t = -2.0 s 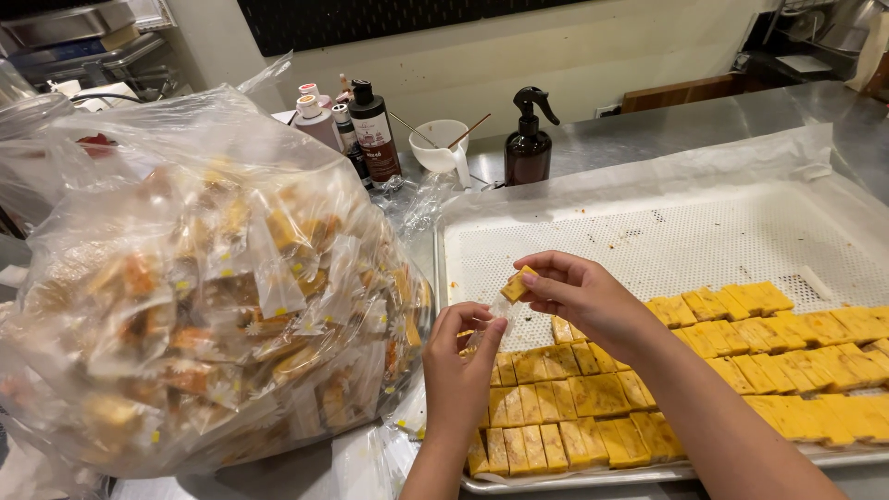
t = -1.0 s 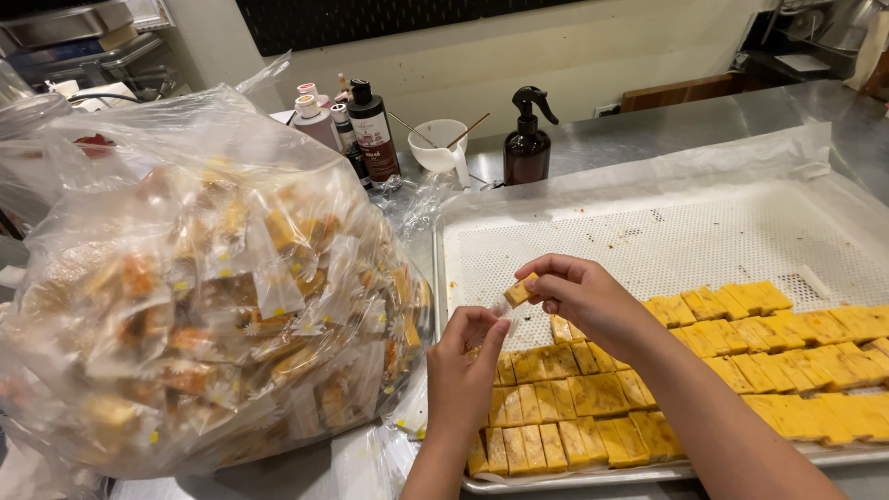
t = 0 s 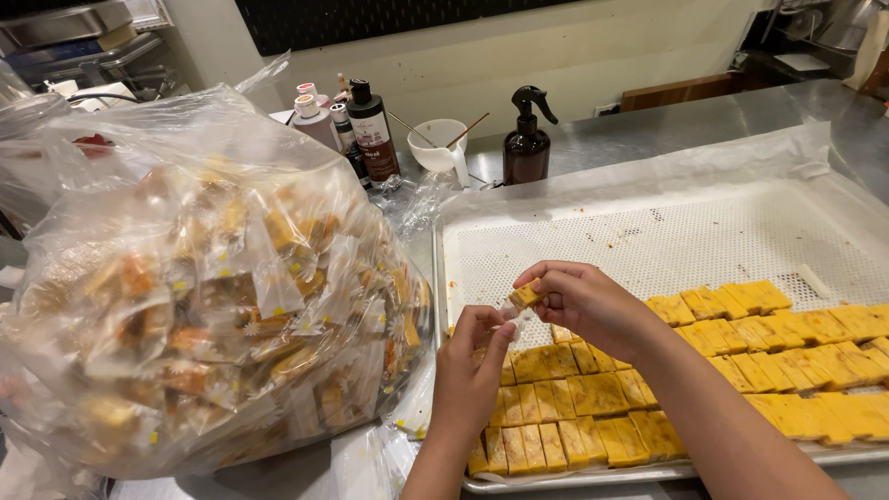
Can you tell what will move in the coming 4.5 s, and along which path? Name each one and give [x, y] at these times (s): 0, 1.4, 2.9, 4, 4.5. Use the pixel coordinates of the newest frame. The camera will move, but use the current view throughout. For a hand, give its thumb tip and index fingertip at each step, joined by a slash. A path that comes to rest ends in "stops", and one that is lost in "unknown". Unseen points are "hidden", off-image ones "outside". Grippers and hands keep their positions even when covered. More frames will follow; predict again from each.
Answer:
yellow pastry bar: [526, 294] [520, 290] [513, 303] [506, 316] [505, 323]
right hand: [531, 282]/[518, 289] [522, 287]/[515, 287] [516, 290]/[507, 286] [509, 287]/[503, 317] [511, 284]/[506, 312]

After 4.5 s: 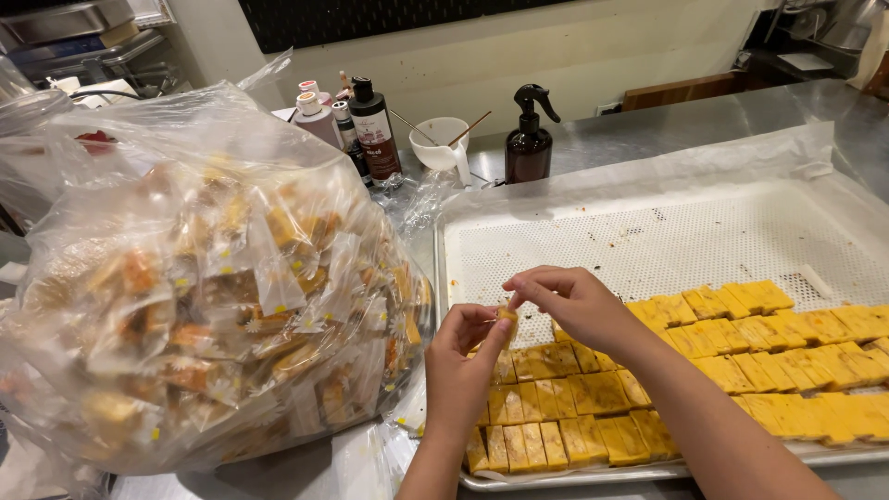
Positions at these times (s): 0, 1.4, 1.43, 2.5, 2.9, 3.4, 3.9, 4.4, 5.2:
yellow pastry bar: [506, 322] [506, 338] [507, 338] [497, 300] [484, 301] [366, 284] [231, 265] [75, 243] [75, 243]
small clear plastic wrapper: [503, 328] [503, 336] [504, 336] [503, 294] [487, 293] [366, 278] [228, 260] [69, 240] [69, 240]
left hand: [510, 324]/[499, 324] [509, 323]/[500, 322] [509, 323]/[499, 322] [499, 320]/[484, 311] [489, 335]/[473, 322] outside [114, 238]/[109, 221] [301, 463]/[306, 426] [352, 473]/[343, 434]
right hand: [512, 284]/[506, 311] [503, 314]/[504, 335] [504, 313]/[505, 334] [536, 266]/[544, 256] [526, 279]/[525, 288] [518, 289]/[509, 281] [513, 294]/[506, 298] [512, 297]/[505, 302] [505, 296]/[500, 306]

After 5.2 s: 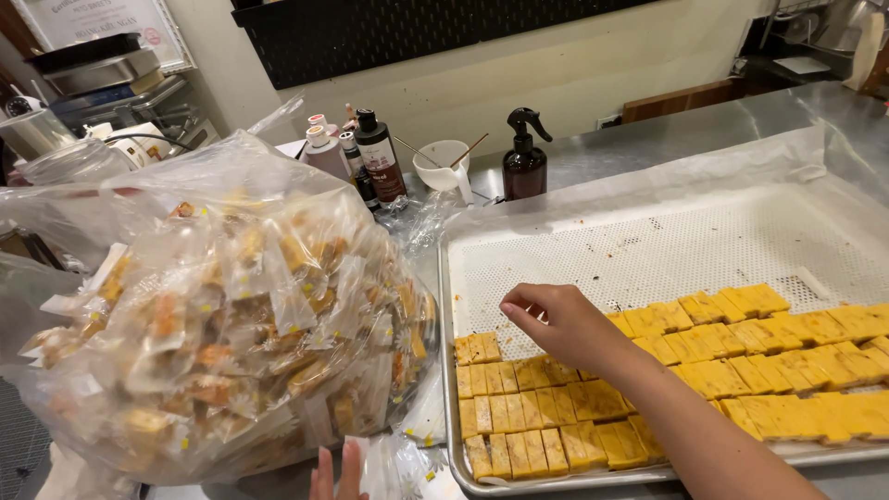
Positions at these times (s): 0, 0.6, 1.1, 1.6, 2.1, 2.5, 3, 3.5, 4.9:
small clear plastic wrapper: [357, 461] [504, 322] [507, 344] [499, 348] [491, 342] [492, 343] [500, 335] [481, 339] [474, 340]
left hand: [369, 486]/[360, 447] [523, 345]/[487, 316] [511, 348]/[490, 302] [502, 337]/[515, 356] [499, 338]/[507, 335] [497, 339]/[506, 343] [507, 337]/[514, 351] [494, 340]/[476, 313] [643, 427]/[629, 416]
right hand: [504, 309]/[502, 319] [513, 292]/[504, 304] [512, 305]/[503, 302] [502, 317]/[500, 316] [499, 320]/[494, 316] [498, 323]/[491, 312] [500, 332]/[504, 321] [493, 339]/[506, 352] [506, 322]/[495, 334]

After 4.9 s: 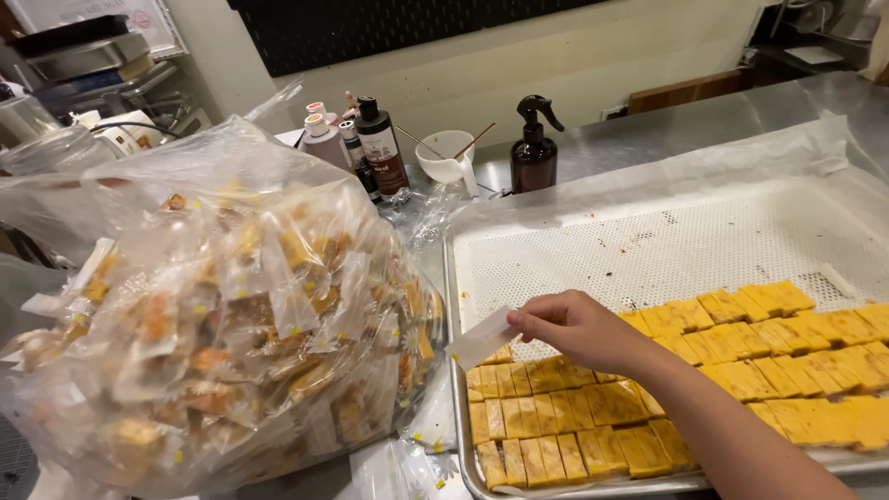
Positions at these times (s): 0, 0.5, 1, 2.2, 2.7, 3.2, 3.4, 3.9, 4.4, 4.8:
small clear plastic wrapper: [482, 339] [481, 335] [480, 336] [492, 333] [492, 333] [489, 334] [517, 309] [516, 326] stops
left hand: [693, 450]/[673, 434] [738, 361]/[717, 359] [690, 491]/[676, 472] [508, 391]/[517, 361] unknown
right hand: [516, 320]/[504, 333] [515, 319]/[504, 336] [514, 321]/[504, 337] [517, 291]/[524, 343] [522, 289]/[529, 340] [523, 289]/[530, 341] [528, 281]/[520, 327] [526, 285]/[534, 340] [523, 286]/[513, 336] [533, 286]/[517, 312]

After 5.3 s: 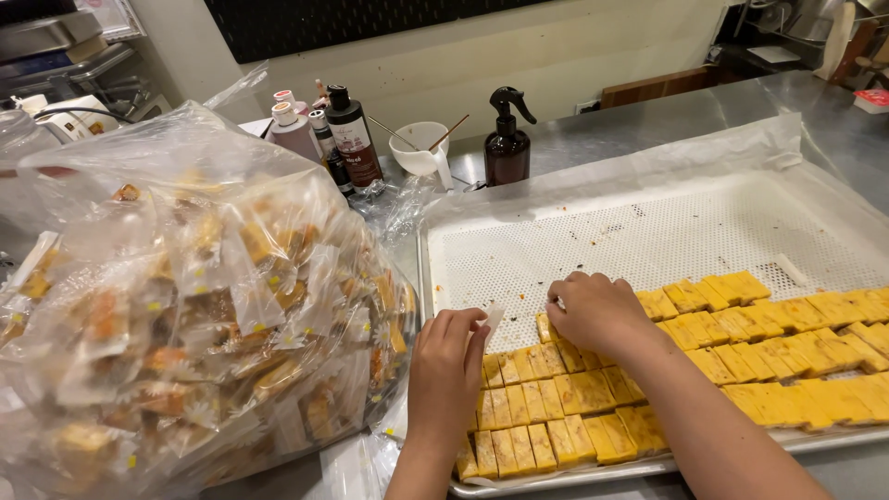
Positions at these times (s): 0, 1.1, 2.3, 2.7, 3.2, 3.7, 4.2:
yellow pastry bar: [545, 328] [541, 321] [531, 289] [510, 292] [510, 297] stops
right hand: [549, 303]/[554, 306] [532, 341]/[538, 329] [510, 295]/[522, 291] [502, 295]/[508, 291] [503, 302]/[495, 298] [504, 300]/[497, 299] [505, 298]/[503, 305]

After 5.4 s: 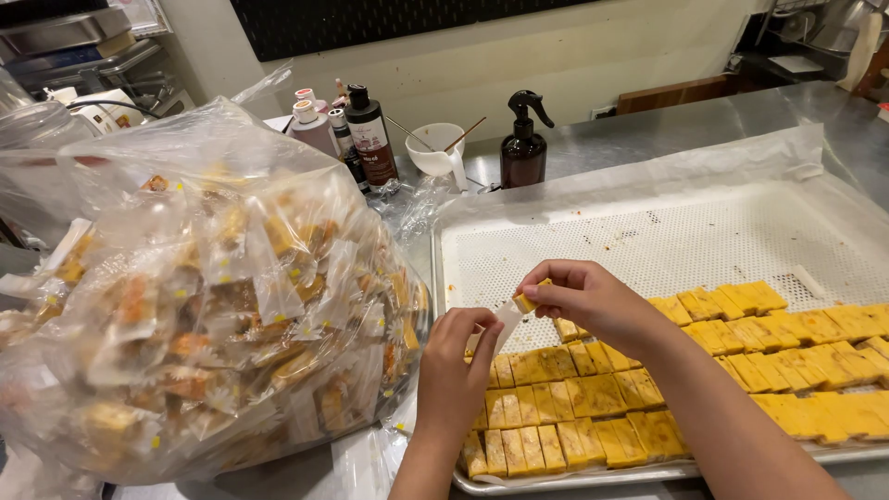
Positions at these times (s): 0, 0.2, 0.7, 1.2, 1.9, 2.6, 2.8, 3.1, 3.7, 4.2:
yellow pastry bar: [529, 299] [529, 305] [530, 304] [533, 301] [534, 301] [525, 304] [526, 301] [524, 300] [514, 305] [508, 312]
left hand: [499, 328]/[495, 326] [500, 331]/[498, 326] [504, 333]/[506, 331] [503, 331]/[506, 328] [508, 336]/[510, 333] [502, 328]/[503, 324] [501, 328]/[503, 322] [502, 328]/[505, 322] [513, 333]/[493, 297] [510, 333]/[495, 294]

